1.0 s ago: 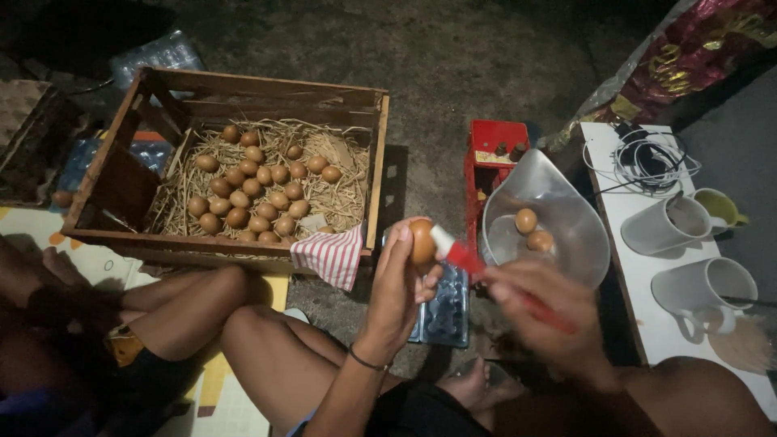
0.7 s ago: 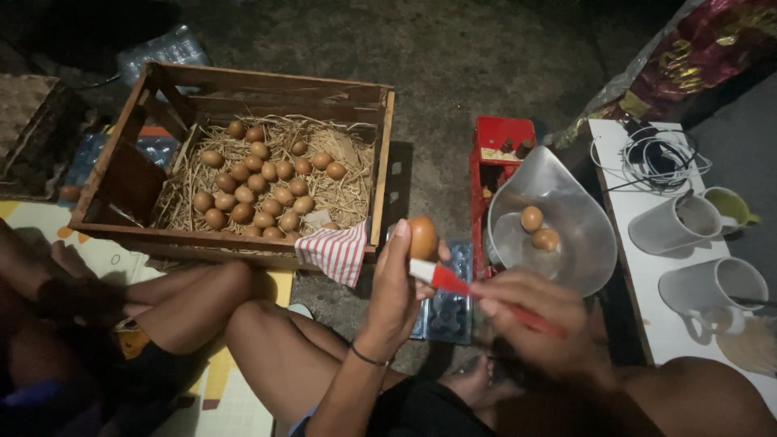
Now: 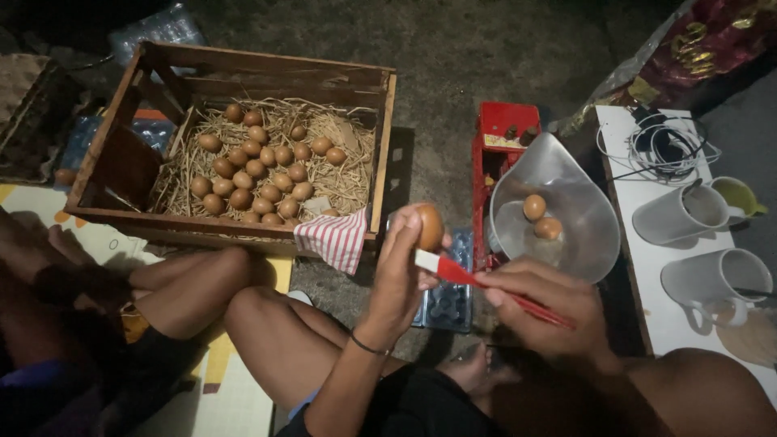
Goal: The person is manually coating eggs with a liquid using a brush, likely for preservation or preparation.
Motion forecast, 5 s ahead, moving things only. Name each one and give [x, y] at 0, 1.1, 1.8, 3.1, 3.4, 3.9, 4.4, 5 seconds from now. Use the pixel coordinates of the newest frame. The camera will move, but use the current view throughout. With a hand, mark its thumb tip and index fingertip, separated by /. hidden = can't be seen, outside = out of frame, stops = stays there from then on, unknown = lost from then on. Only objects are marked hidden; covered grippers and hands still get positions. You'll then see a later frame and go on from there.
brown egg: [426, 227] [433, 231] [427, 234] [425, 233] [425, 242] [413, 248] [425, 250] [425, 250]
red brush with white bristles: [488, 286] [508, 283] [503, 274] [494, 264] [489, 290] [484, 291] [497, 278] [512, 250]
left hand: [413, 216]/[433, 206] [421, 225]/[441, 217] [403, 218]/[440, 214] [401, 218]/[432, 219] [402, 222]/[436, 224] [392, 227]/[420, 231] [409, 229]/[425, 230] [402, 228]/[430, 232]
right hand: [493, 302]/[479, 279] [513, 297]/[500, 274] [508, 287]/[499, 266] [505, 269]/[492, 258] [492, 306]/[480, 294] [480, 301]/[475, 287] [501, 280]/[488, 269] [505, 247]/[497, 236]

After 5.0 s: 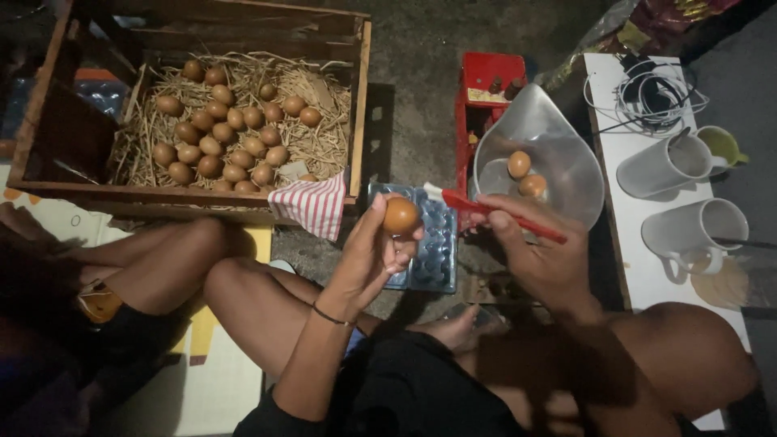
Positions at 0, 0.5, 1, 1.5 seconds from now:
red brush with white bristles: [493, 214] [488, 215] [476, 220] [459, 211]
left hand: [375, 193]/[406, 196] [383, 197]/[408, 196] [384, 194]/[421, 189] [378, 188]/[412, 190]
right hand: [486, 211]/[477, 199] [500, 206]/[484, 206] [465, 226]/[459, 216] [452, 209]/[443, 203]

